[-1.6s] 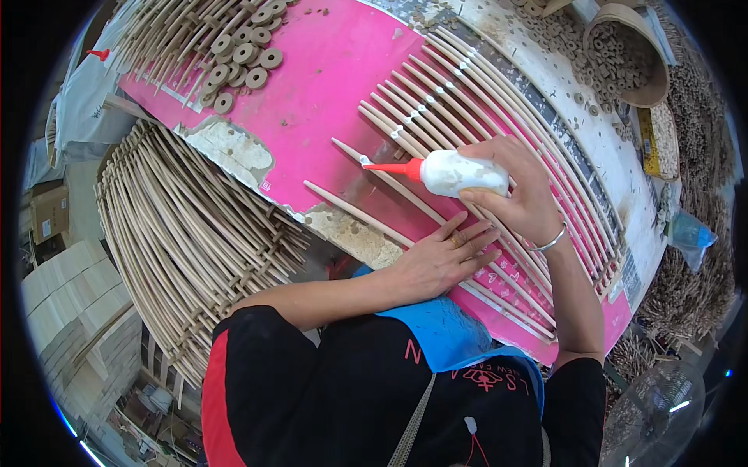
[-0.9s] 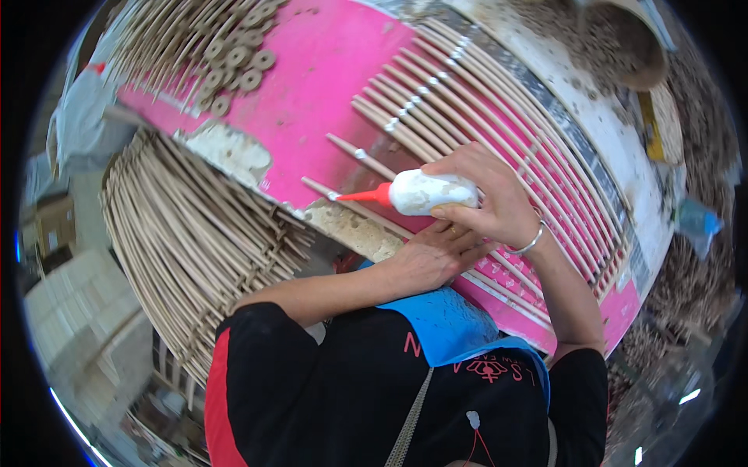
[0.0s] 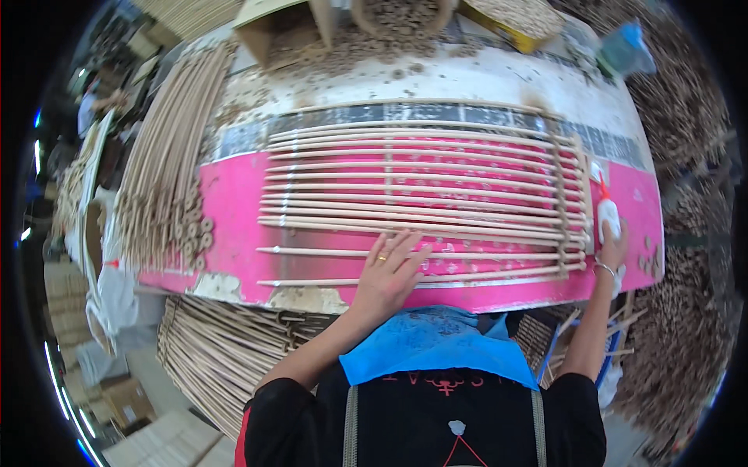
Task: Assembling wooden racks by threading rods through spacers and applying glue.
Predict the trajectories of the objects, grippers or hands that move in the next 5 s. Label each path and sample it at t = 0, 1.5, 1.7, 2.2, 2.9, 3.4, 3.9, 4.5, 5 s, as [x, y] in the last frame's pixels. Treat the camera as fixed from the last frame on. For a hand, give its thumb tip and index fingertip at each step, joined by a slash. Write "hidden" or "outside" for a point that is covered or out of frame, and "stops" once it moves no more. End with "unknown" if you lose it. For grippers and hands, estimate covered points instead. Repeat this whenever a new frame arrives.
long pointed wooden rod: [421, 100] [416, 110] [393, 98] [384, 108] [384, 113] [382, 94] [387, 92] [377, 96] [379, 108]
round wooden spacer ring: hidden hidden hidden hidden hidden hidden hidden [239, 135] [255, 123]
left hand: [418, 275]/[427, 248] [287, 154]/[291, 134] [240, 93]/[240, 81] [301, 44]/[294, 32] [302, 66]/[298, 54] [282, 81]/[272, 65] [293, 82]/[294, 75] [240, 135]/[242, 130] [255, 126]/[250, 115]
right hand: [605, 221]/[619, 219] [431, 112]/[432, 111] [438, 101]/[437, 100] [456, 108]/[453, 107] [459, 111]/[455, 109] [464, 100]/[460, 98] [461, 99]/[457, 97] [441, 100]/[436, 98] [439, 108]/[435, 106]

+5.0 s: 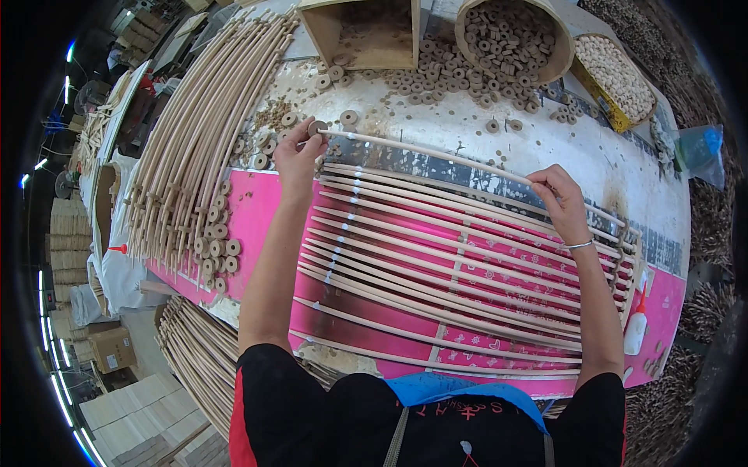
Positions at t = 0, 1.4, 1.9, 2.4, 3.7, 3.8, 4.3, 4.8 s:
long pointed wooden rod: [473, 163] [487, 167] [480, 174] [498, 185] [486, 179] [484, 178] [497, 141] [500, 139]
round wooden spacer ring: [317, 130] [342, 137] [360, 153] [342, 149] [361, 150] [360, 151] [398, 106] [404, 105]
left hand: [317, 134]/[312, 118] [342, 150]/[347, 125] [359, 167]/[368, 142] [350, 159]/[362, 137] [361, 162]/[371, 138] [362, 164]/[372, 138] [348, 119]/[337, 105] [316, 130]/[314, 120]
right hand: [536, 185]/[531, 181] [537, 184]/[536, 180] [528, 186]/[531, 184] [515, 193]/[519, 189] [525, 190]/[527, 185] [523, 189]/[524, 186] [536, 157]/[535, 153] [521, 203]/[525, 198]

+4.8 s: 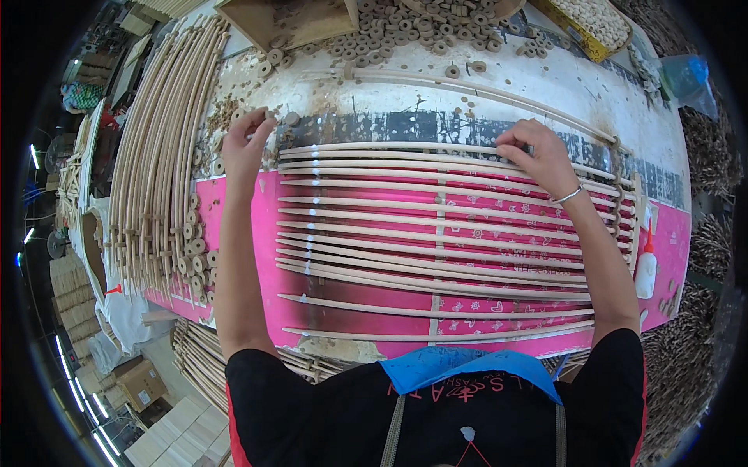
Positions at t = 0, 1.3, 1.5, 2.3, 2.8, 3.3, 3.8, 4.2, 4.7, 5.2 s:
long pointed wooden rod: [456, 147] [448, 126] [467, 125] [465, 137] [468, 134] [461, 133] [457, 134] [460, 103] stops
round wooden spacer ring: [268, 118] [287, 122] [301, 116] [284, 129] [309, 121] [315, 128] [321, 128] [339, 93] [345, 90] [344, 88]
left hand: [268, 120]/[266, 110] [280, 124]/[246, 112] [298, 118]/[266, 100] [294, 127]/[279, 105] [308, 142]/[310, 102] [313, 142]/[316, 117] [317, 142]/[319, 117] [264, 116]/[252, 92] [273, 72]/[278, 44] [256, 86]/[249, 83]
right hand: [502, 150]/[505, 144] [498, 141]/[500, 133] [511, 135]/[511, 130] [489, 145]/[496, 140] [503, 146]/[510, 140] [503, 140]/[505, 134] [496, 143]/[499, 136] [510, 118]/[512, 113] [519, 120]/[520, 108] [507, 149]/[507, 139]

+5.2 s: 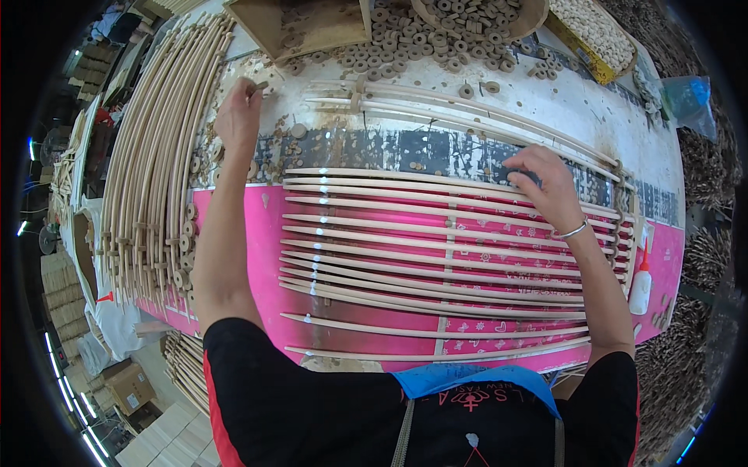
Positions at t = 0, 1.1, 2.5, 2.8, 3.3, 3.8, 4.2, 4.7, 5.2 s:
long pointed wooden rod: [460, 181] [459, 174] [455, 161] [456, 162] [457, 156] [461, 148] stops
round wooden spacer ring: [259, 88] [262, 160] [267, 145] [272, 142] [289, 138] [296, 133] [296, 141] [264, 139] [269, 139]
left hand: [258, 93]/[251, 89] [256, 166]/[255, 158] [262, 152]/[259, 148] [267, 146]/[264, 143] [289, 147]/[281, 141] [296, 144]/[281, 123] [299, 155]/[292, 128] [269, 149]/[262, 128] [274, 149]/[268, 129]
right hand: [516, 172]/[516, 163] [510, 208]/[517, 198] [521, 188]/[525, 182] [521, 189]/[526, 184] [512, 181]/[518, 174] [520, 174]/[526, 166] [525, 176]/[529, 167] [534, 173]/[539, 164] [533, 175]/[539, 166]

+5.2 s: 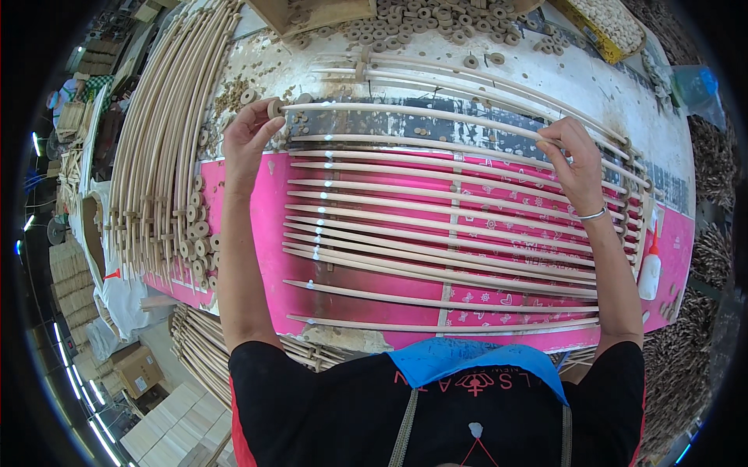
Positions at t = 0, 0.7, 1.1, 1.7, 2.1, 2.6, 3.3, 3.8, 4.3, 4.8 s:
long pointed wooden rod: [465, 118] [467, 120] [468, 122] [470, 117] [473, 113] [495, 121] [495, 126] [477, 121] [473, 109] [468, 96]
round wooden spacer ring: [276, 109] [296, 106] [298, 109] [305, 104] [312, 105] [314, 107] [316, 108] [326, 110] [337, 95] [345, 82]
left hand: [280, 118]/[274, 100] [307, 119]/[295, 97] [308, 119]/[299, 99] [316, 119]/[306, 95] [322, 119]/[312, 96] [311, 116]/[305, 95] [328, 120]/[320, 98] [335, 123]/[328, 99] [308, 95]/[301, 71] [306, 108]/[297, 89]
right hand: [539, 143]/[544, 134] [533, 140]/[537, 132] [530, 141]/[534, 136] [526, 133]/[527, 130] [522, 121]/[524, 122] [503, 124]/[506, 122] [501, 129]/[506, 129] [504, 132]/[511, 126] [508, 118]/[510, 116] [512, 124]/[515, 116]

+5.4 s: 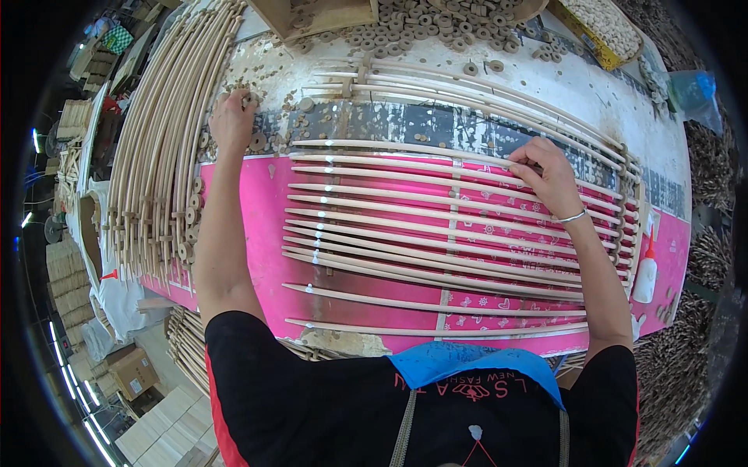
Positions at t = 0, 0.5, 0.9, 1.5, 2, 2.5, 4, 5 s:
long pointed wooden rod: [463, 154] [462, 131] [464, 131] [483, 135] [483, 136] [468, 134] [467, 119] [467, 119]
long pointed wooden rod: [460, 172] [460, 172] [460, 172] [460, 172] [460, 172] [460, 172] [460, 170] [462, 146]
round wooden spacer ring: [249, 100] [271, 109] [283, 110] [307, 113] [292, 112] [320, 117] [341, 104] [341, 104]
round wooden spacer ring: hidden hidden hidden hidden hidden hidden [254, 142] [286, 124]
left hand: [252, 103]/[246, 91] [260, 115]/[271, 108] [269, 115]/[281, 111] [291, 115]/[301, 116] [277, 116]/[287, 115] [323, 131]/[325, 103] [254, 149]/[253, 128] [278, 128]/[279, 111]
right hand: [515, 167]/[517, 163] [519, 153]/[519, 147] [519, 151]/[519, 144] [509, 145]/[511, 130] [505, 140]/[507, 140] [512, 146]/[515, 144] [512, 181]/[516, 171] [519, 166]/[520, 159]

